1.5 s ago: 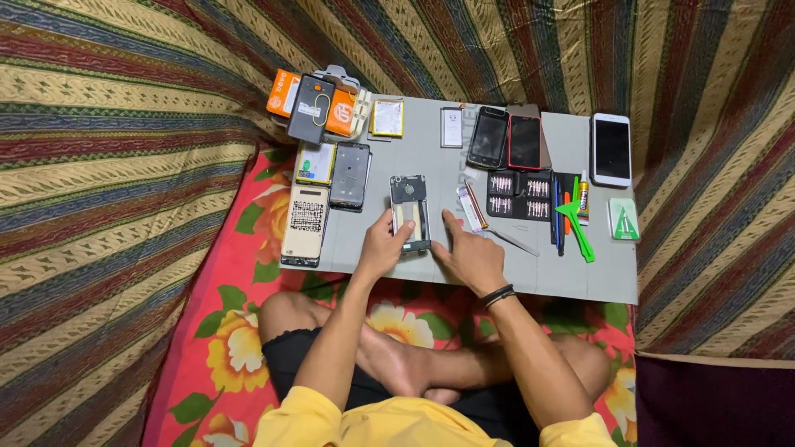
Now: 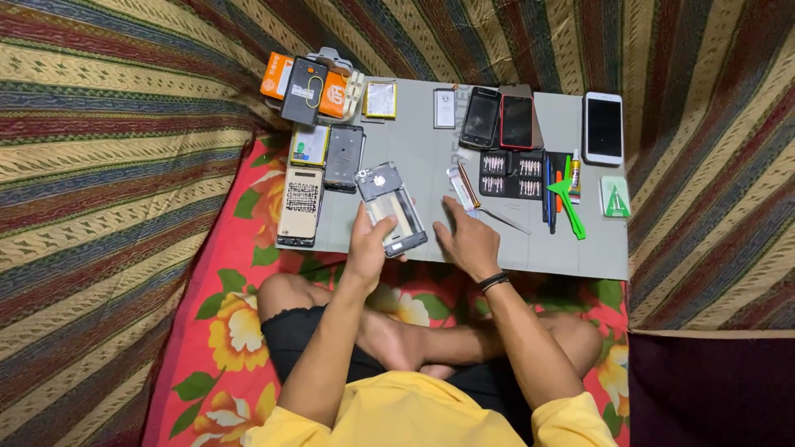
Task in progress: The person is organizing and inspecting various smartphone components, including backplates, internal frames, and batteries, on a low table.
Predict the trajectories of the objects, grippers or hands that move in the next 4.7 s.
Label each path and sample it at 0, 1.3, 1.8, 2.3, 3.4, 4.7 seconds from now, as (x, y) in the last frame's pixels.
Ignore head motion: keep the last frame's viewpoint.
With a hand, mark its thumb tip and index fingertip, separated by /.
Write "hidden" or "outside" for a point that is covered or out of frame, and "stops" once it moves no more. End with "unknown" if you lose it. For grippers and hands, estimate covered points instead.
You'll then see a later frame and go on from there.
opened smartphone frame: (391, 209) (402, 207) (401, 207) (402, 208) (404, 209) (440, 233)
curved metal tweezers: (502, 219) (472, 214) (467, 210) (460, 216) (452, 213) (453, 210)
left hand: (393, 215)/(391, 196) (404, 216)/(404, 198) (404, 217)/(402, 199) (406, 219)/(405, 203) (407, 220)/(406, 204) (439, 249)/(443, 214)
right hand: (438, 225)/(448, 201) (462, 212)/(467, 209) (462, 212)/(464, 206) (459, 218)/(461, 216) (459, 215)/(461, 214) (466, 216)/(462, 210)

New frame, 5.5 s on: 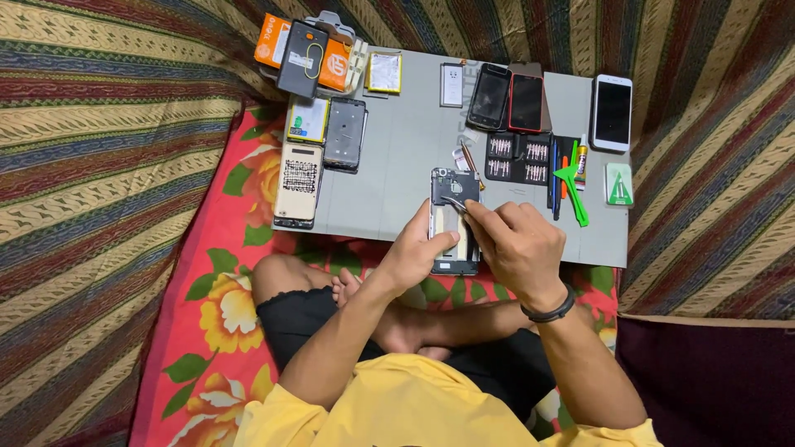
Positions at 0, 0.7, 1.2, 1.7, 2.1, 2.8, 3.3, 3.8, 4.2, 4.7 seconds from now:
opened smartphone frame: (455, 221) (456, 220) (456, 220) (417, 211) (407, 219) (425, 221) (433, 225) (443, 231) stops
curved metal tweezers: (462, 209) (464, 206) (467, 206) (514, 198) hidden hidden (487, 187) stops
copper-colored precision screwdriver: (472, 166) (472, 166) (472, 166) (472, 166) (472, 166) (469, 155) (549, 144) (558, 148) (488, 213) (470, 227)
left hand: (456, 240)/(461, 207) (458, 239)/(462, 206) (457, 237)/(462, 207) (421, 220)/(413, 188) (410, 228)/(404, 198) (430, 237)/(427, 192) (439, 240)/(440, 201) (455, 248)/(457, 208) (455, 243)/(457, 214) (449, 244)/(452, 219)
right hand: (476, 209)/(471, 206) (478, 208)/(475, 209) (478, 210)/(474, 206) (505, 200)/(511, 195) (484, 171)/(493, 163) (476, 173)/(479, 155) (557, 157)/(564, 144) (564, 151)/(559, 138) (487, 215)/(483, 204) (478, 230)/(471, 218)

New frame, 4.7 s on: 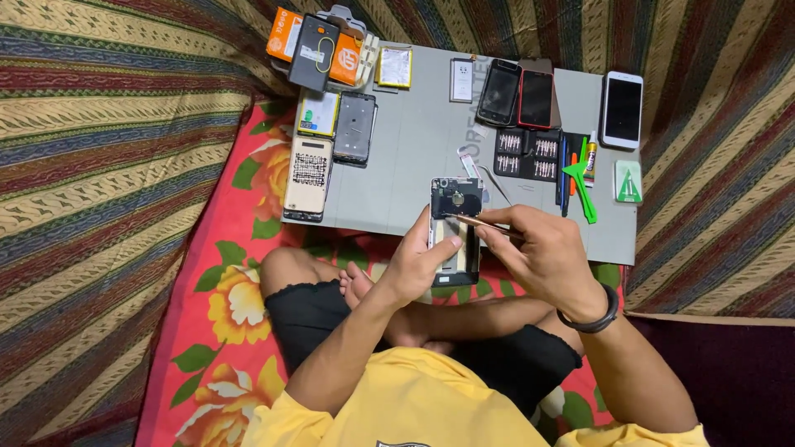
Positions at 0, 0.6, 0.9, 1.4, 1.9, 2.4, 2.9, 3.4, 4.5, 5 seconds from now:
opened smartphone frame: (455, 232) (454, 233) (451, 231) (448, 227) (448, 227) (455, 212) (451, 214) (439, 249) stops
copper-colored precision screwdriver: (486, 225) (486, 225) (475, 224) (467, 218) (467, 216) (470, 189) hidden hidden (480, 226) (491, 228)
left hand: (458, 242)/(461, 216) (457, 244)/(461, 217) (454, 243)/(456, 211) (449, 242)/(450, 205) (448, 242)/(453, 206) (459, 224)/(465, 192) (454, 212)/(464, 208) (439, 244)/(444, 245) (443, 239)/(445, 223) (442, 240)/(444, 226)
right hand: (488, 228)/(481, 216) (481, 227)/(480, 218) (481, 223)/(479, 220) (476, 217)/(485, 214) (474, 220)/(485, 210) (467, 184)/(492, 189) (488, 183)/(477, 181) (465, 234)/(465, 239) (460, 237)/(468, 242) (468, 240)/(471, 239)

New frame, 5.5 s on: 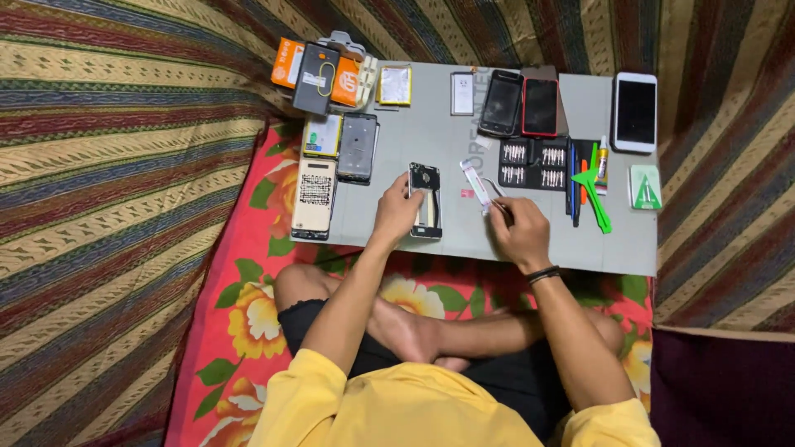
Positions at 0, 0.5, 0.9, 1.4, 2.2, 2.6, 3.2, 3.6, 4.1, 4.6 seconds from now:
opened smartphone frame: (425, 200) (411, 177) stops
copper-colored precision screwdriver: (502, 210) (516, 203) (515, 203) (513, 200) (507, 202) stops
left hand: (422, 195)/(412, 176) (411, 201)/(389, 165) (416, 266)/(404, 258) (412, 255)/(397, 250) (444, 290)/(427, 285) (431, 290)/(422, 293) (432, 299)/(420, 299) (424, 298)/(422, 295) (414, 291)/(411, 286) (423, 291)/(420, 288)
right hand: (494, 205)/(496, 202) (509, 197)/(513, 192) (506, 197)/(512, 194) (505, 197)/(510, 194) (500, 200)/(506, 197) stops

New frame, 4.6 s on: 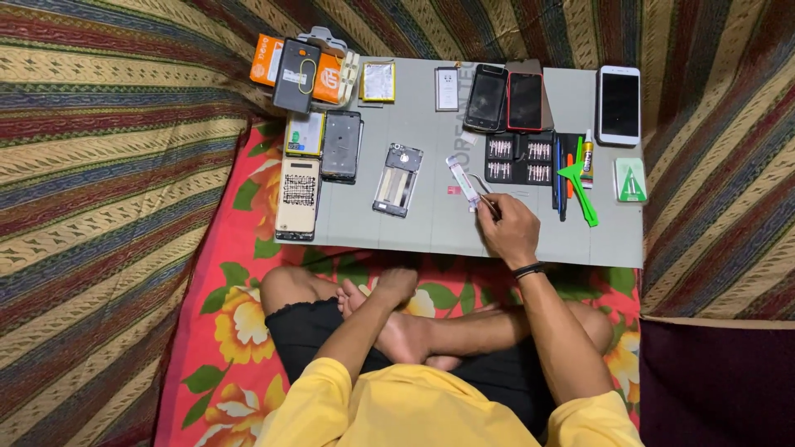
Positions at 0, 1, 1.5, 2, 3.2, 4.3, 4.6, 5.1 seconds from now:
left hand: (412, 292)/(409, 289) (407, 286)/(404, 282) (412, 285)/(410, 290) (418, 284)/(413, 280) (414, 247)/(411, 245) (375, 205)/(368, 177) (390, 230)/(366, 197) (392, 236)/(365, 206)

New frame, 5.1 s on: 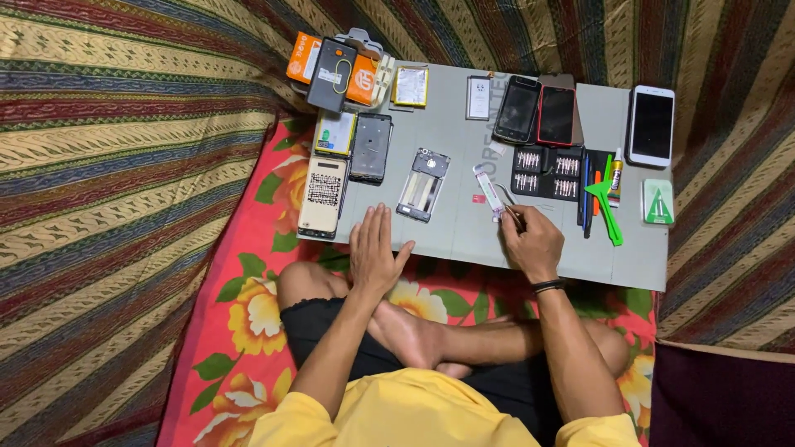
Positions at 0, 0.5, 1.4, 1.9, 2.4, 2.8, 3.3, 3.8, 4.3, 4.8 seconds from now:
left hand: (413, 242)/(389, 210) (412, 254)/(392, 224) (383, 230)/(390, 225) (369, 232)/(381, 229) (365, 222)/(374, 225) (373, 227)/(378, 227) (372, 233)/(380, 229) (377, 228)/(379, 227) (379, 228)/(382, 225) (403, 227)/(394, 218)

